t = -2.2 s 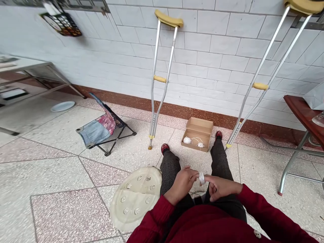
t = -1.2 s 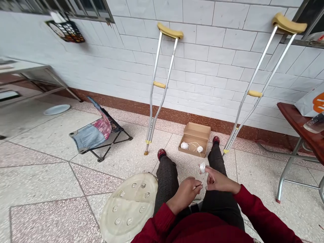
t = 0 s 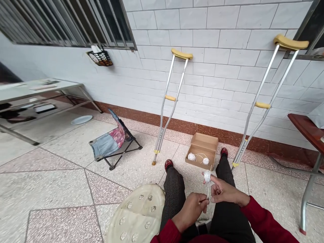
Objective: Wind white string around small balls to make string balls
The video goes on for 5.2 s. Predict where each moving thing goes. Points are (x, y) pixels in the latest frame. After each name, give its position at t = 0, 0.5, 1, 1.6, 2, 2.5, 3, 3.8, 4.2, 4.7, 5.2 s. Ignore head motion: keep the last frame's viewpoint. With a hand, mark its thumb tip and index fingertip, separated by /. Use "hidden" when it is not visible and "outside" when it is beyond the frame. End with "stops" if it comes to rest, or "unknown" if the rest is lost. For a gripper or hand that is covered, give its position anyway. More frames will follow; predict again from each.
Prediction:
white string ball: (207, 176) (206, 194) (200, 189) (204, 201) (206, 198) (208, 192) (210, 201) (211, 186) (209, 180) (208, 192) (208, 205)
left hand: (207, 199)/(205, 211) (205, 194)/(205, 207) (205, 197)/(209, 204) (208, 210)/(211, 200) (208, 199)/(208, 202) (208, 193)/(209, 197) (210, 205)/(213, 206) (207, 184)/(208, 196) (206, 198)/(206, 206) (208, 190)/(207, 203) (209, 193)/(207, 202)
right hand: (213, 207)/(204, 184) (208, 197)/(204, 203) (200, 188)/(199, 195) (206, 200)/(204, 207) (207, 197)/(207, 200) (209, 193)/(207, 191) (209, 198)/(209, 200) (211, 188)/(208, 186) (210, 189)/(208, 181) (210, 197)/(211, 193) (210, 205)/(210, 201)

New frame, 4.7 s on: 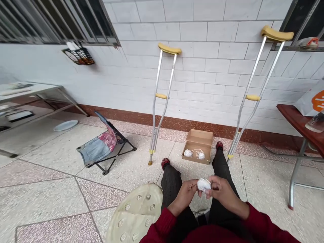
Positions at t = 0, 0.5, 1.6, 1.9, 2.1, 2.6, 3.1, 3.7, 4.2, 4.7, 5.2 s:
white string ball: (204, 185) (205, 197) (206, 174) (209, 197) (207, 200) (206, 213) (205, 204) (203, 206) (203, 207) (208, 191) (207, 183)
left hand: (203, 183)/(204, 195) (205, 186)/(204, 195) (208, 198)/(207, 211) (203, 197)/(202, 205) (204, 196)/(203, 206) (202, 194)/(202, 202) (204, 192)/(202, 200) (201, 191)/(200, 200) (201, 191)/(200, 201) (203, 195)/(203, 204) (207, 199)/(205, 210)
right hand: (205, 189)/(206, 185) (207, 197)/(206, 193) (209, 178)/(210, 175) (208, 197)/(209, 193) (209, 202)/(210, 197) (209, 213)/(210, 203) (210, 206)/(209, 197) (209, 211)/(208, 199) (209, 210)/(206, 199) (207, 196)/(207, 189) (210, 188)/(209, 183)

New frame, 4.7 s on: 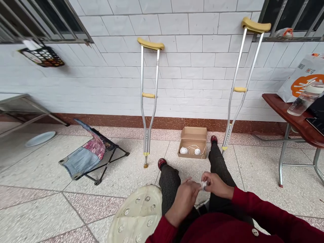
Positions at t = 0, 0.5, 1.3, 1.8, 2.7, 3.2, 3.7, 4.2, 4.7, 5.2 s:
white string ball: (204, 184) (202, 177) (199, 199) (202, 184) (203, 180) (204, 184) (201, 198) (200, 200) (201, 185) (205, 172)
left hand: (200, 188)/(200, 197) (203, 191)/(202, 202) (199, 188)/(197, 198) (204, 199)/(201, 210) (205, 204)/(202, 214) (204, 194)/(202, 206) (197, 186)/(196, 196) (198, 191)/(197, 200) (201, 196)/(200, 205) (205, 195)/(203, 207)
right hand: (204, 189)/(203, 182) (206, 181)/(205, 176) (206, 200)/(202, 191) (205, 189)/(202, 183) (206, 186)/(206, 181) (206, 188)/(205, 181) (206, 202)/(202, 194) (204, 199)/(202, 193) (205, 188)/(202, 182) (205, 174)/(206, 172)

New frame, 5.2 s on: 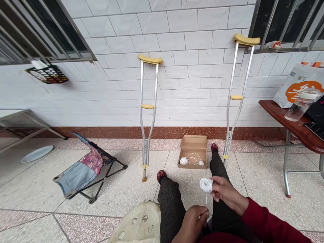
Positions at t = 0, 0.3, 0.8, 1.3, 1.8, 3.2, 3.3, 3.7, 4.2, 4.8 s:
white string ball: (206, 185) (204, 205) (211, 182) (204, 208) (204, 211) (204, 215) (206, 208) (206, 191) (207, 186) (208, 197)
left hand: (208, 210)/(206, 224) (200, 212)/(201, 220) (206, 204)/(204, 217) (201, 198)/(201, 210) (199, 204)/(198, 215) (199, 198)/(199, 207) (200, 199)/(200, 210) (204, 213)/(205, 221) (208, 207)/(205, 221) (202, 200)/(201, 215)
right hand: (207, 187)/(207, 184) (208, 209)/(203, 203) (211, 184)/(210, 180) (207, 212)/(205, 203) (207, 213)/(204, 204) (207, 218)/(203, 209) (207, 214)/(205, 205) (207, 199)/(208, 192) (208, 189)/(209, 187) (209, 201)/(208, 195)

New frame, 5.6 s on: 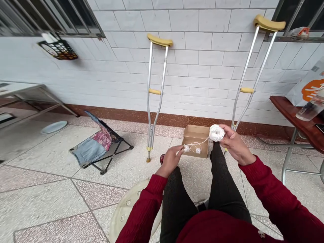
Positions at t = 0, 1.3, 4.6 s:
white string ball: (217, 133) (209, 170) hidden
left hand: (184, 151)/(185, 148) (205, 184)/(204, 196) (204, 197)/(199, 203)
right hand: (216, 140)/(215, 129) (210, 177)/(211, 173) unknown

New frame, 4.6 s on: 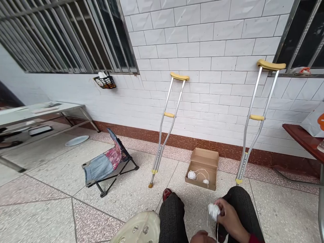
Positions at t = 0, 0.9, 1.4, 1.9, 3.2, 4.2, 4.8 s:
white string ball: hidden (212, 241) (220, 220) (239, 185) (212, 231) (212, 202) (215, 202)
left hand: outside (208, 234)/(205, 240) (208, 226)/(205, 239) (182, 172)/(183, 175) (210, 217)/(208, 231) (215, 229)/outside (209, 224)/(206, 235)

